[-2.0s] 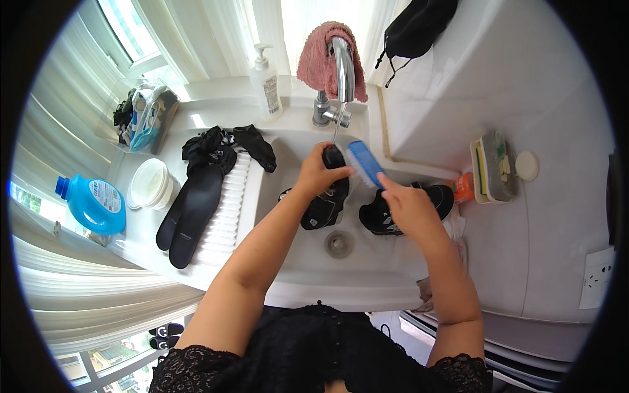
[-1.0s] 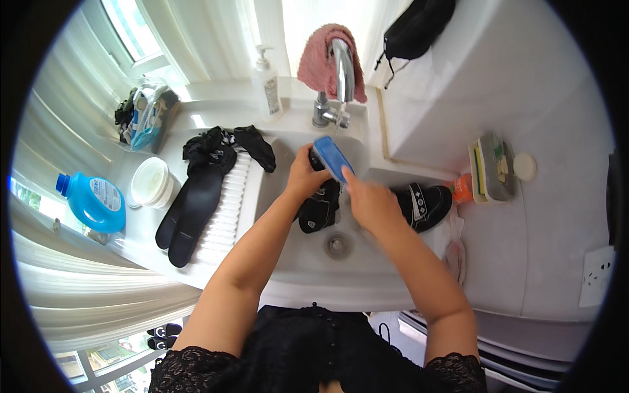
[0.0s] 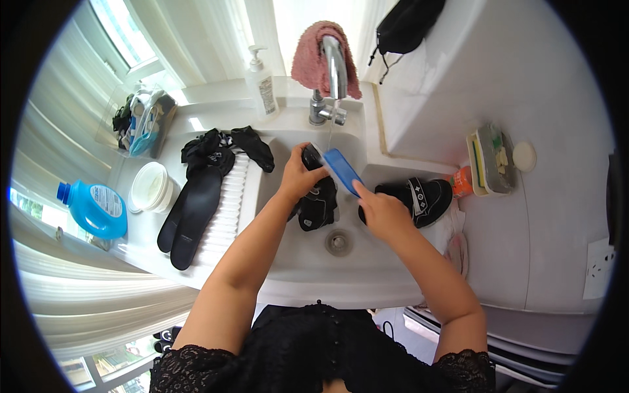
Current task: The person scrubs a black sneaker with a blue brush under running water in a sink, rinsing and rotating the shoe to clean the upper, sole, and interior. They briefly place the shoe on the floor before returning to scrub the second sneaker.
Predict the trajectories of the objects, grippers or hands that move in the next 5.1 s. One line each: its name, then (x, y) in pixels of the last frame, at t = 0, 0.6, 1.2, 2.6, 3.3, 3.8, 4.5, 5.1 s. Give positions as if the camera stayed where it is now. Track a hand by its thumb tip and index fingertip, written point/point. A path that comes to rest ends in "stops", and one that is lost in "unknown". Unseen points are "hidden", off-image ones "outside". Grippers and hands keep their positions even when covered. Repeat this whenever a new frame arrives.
black sneaker with white strap: (316, 196) (312, 200) (321, 193) (330, 188) (317, 178) (325, 175) (320, 178) (330, 177)
blue scrub brush: (351, 181) (337, 168) (341, 180) (327, 197) (326, 179) (327, 183) (321, 203) (347, 183)
left hand: (328, 169)/(309, 146) (318, 161)/(289, 145) (320, 146)/(299, 149) (312, 146)/(295, 148) (308, 133)/(286, 135) (317, 143)/(295, 145) (310, 148)/(292, 146) (333, 137)/(314, 137)
right hand: (362, 197)/(357, 178) (345, 185)/(342, 167) (344, 192)/(346, 177) (333, 212)/(333, 194) (324, 194)/(327, 179) (322, 195)/(327, 179) (322, 219)/(325, 200) (341, 193)/(343, 182)

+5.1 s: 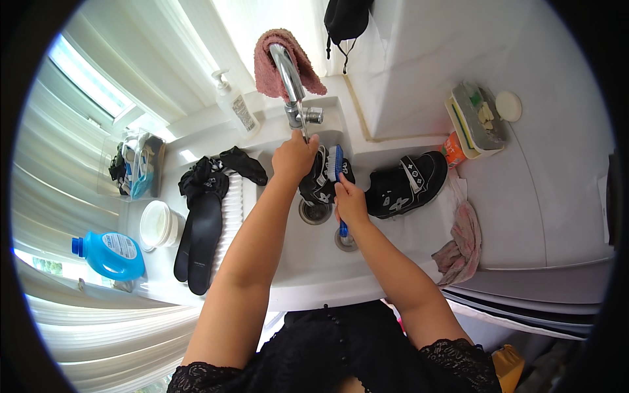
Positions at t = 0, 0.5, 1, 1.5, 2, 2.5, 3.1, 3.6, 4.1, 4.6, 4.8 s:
black sneaker with white strap: (321, 177) (317, 176) (305, 171) (307, 166) (290, 180) (289, 177) (289, 178) (280, 168) (271, 168) (273, 173) (285, 174)
blue scrub brush: (339, 179) (318, 186) (321, 192) (325, 192) (315, 199) (338, 186) (314, 191) (318, 201) (348, 189) (356, 175) (361, 161)
left hand: (314, 137)/(297, 142) (302, 137)/(288, 143) (285, 140)/(268, 147) (308, 176)/(273, 160) (278, 185)/(256, 176) (262, 187)/(257, 185) (260, 186)/(252, 182) (244, 190)/(246, 179) (233, 194)/(236, 181) (231, 197)/(237, 179) (231, 183)/(243, 163)
right hand: (335, 190)/(336, 178) (316, 195)/(315, 179) (320, 206)/(319, 187) (330, 207)/(331, 190) (325, 216)/(325, 196) (333, 204)/(334, 183) (324, 213)/(321, 190) (325, 226)/(323, 202) (343, 213)/(341, 190) (353, 192)/(357, 172) (348, 172)/(363, 152)

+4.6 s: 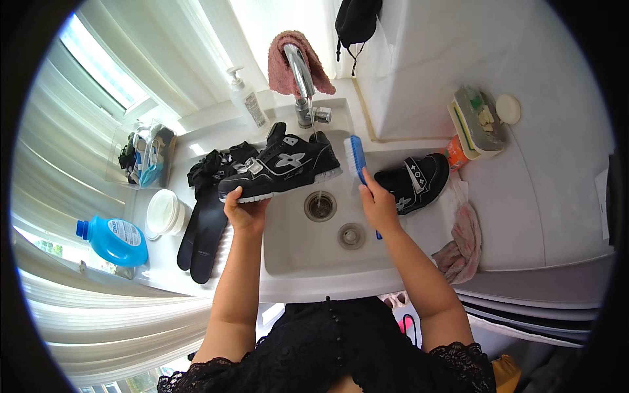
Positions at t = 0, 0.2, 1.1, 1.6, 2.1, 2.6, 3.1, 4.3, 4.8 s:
black sneaker with white strap: (282, 167) (293, 168) (327, 183) (311, 184) (321, 192) (311, 186) (315, 183) (308, 166) (326, 202)
blue scrub brush: (362, 173) (367, 160) (367, 180) (331, 186) (338, 162) (336, 195) (337, 195) (358, 198) (366, 203)
left hand: (240, 188)/(247, 172) (241, 174)/(254, 156) (288, 162)/(316, 165) (317, 200)/(317, 187) (312, 202)/(314, 195) (303, 194)/(306, 189) (303, 195)/(305, 184) (289, 173)/(291, 164) (308, 195)/(310, 192)
right hand: (358, 189)/(363, 170) (354, 169)/(369, 151) (357, 214)/(374, 173) (327, 213)/(350, 174) (341, 188)/(342, 169) (342, 211)/(341, 190) (346, 213)/(343, 189) (368, 220)/(364, 198) (378, 233)/(374, 199)

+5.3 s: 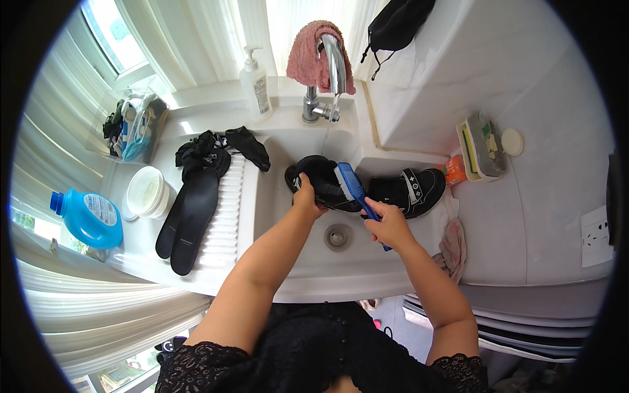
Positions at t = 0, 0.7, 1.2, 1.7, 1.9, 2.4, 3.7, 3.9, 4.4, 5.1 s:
black sneaker with white strap: (324, 184) (317, 181) (315, 178) (315, 186) (315, 185) (316, 177) (306, 166) (313, 168) (309, 172) (305, 170)
blue scrub brush: (359, 198) (329, 184) (325, 188) (322, 191) (321, 192) (328, 190) (351, 187) stops
left hand: (302, 172)/(312, 188) (293, 165)/(290, 160) (293, 170)/(292, 166) (294, 170)/(293, 165) (294, 164)/(294, 157) (309, 147)/(307, 143) (307, 170)/(304, 159) (314, 167)/(316, 162) (298, 171)/(285, 168) (277, 154)/(299, 158)
right hand: (368, 222)/(365, 198) (350, 194)/(344, 185) (316, 192)/(321, 189) (315, 206)/(318, 196) (337, 204)/(338, 192) (341, 209)/(346, 196) (308, 138)/(317, 135) (301, 143)/(311, 139) (334, 130)/(327, 144) (333, 134)/(345, 119)

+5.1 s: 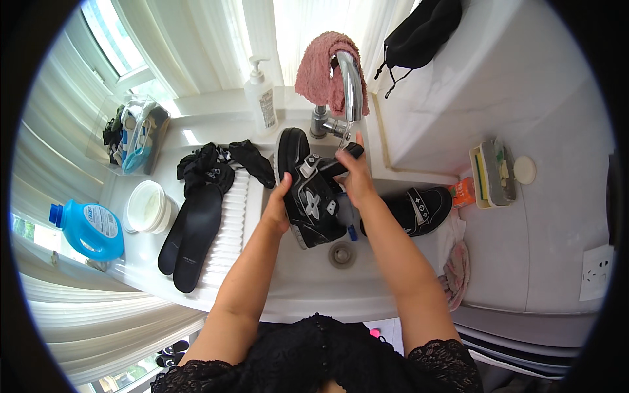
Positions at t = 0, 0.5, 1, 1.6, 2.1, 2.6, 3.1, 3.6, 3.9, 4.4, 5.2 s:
black sneaker with white strap: (313, 190) (321, 205) (322, 208) (324, 217) (320, 216) (319, 213) (313, 209) (312, 212) (318, 204) (314, 195) (315, 204)
left hand: (285, 172)/(307, 175) (290, 167)/(321, 176) (293, 170)/(325, 178) (306, 187)/(326, 195) (304, 192)/(318, 200) (307, 194)/(318, 201) (292, 191)/(309, 196) (291, 192)/(310, 196) (302, 187)/(315, 189) (300, 189)/(310, 187) (294, 186)/(314, 193)
right hand: (344, 154)/(356, 137) (328, 172)/(352, 128) (334, 176)/(335, 141) (335, 168)/(336, 163) (325, 166)/(322, 145) (329, 167)/(326, 161) (325, 172)/(336, 135) (327, 171)/(328, 151) (341, 162)/(345, 145) (328, 159)/(335, 135) (330, 154)/(335, 129)

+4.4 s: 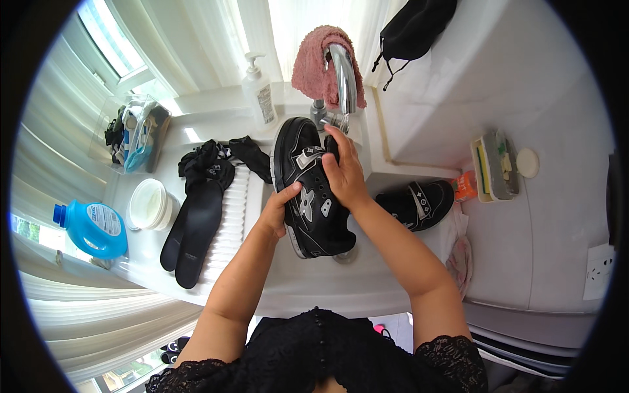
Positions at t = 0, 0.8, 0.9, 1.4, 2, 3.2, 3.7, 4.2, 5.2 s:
black sneaker with white strap: (312, 190) (314, 199) (317, 202) (319, 224) (301, 208) (276, 218) (303, 215) (318, 201) (325, 204)
blue scrub brush: (362, 206) (362, 206) (362, 206) (361, 206) (361, 206) (342, 203) (353, 197) (373, 203) hidden
left hand: (298, 184)/(309, 182) (293, 181)/(313, 188) (292, 179)/(317, 187) (300, 192)/(321, 199) (272, 190)/(295, 193) (240, 202)/(272, 196) (273, 204)/(305, 202) (291, 190)/(318, 186) (303, 189)/(327, 193)
right hand: (325, 153)/(331, 129) (327, 148)/(332, 123) (325, 164)/(332, 122) (325, 189)/(327, 174) (332, 218)/(330, 210) (332, 193)/(338, 181) (345, 195)/(340, 179) (395, 228)/(379, 198) (343, 210)/(337, 195)

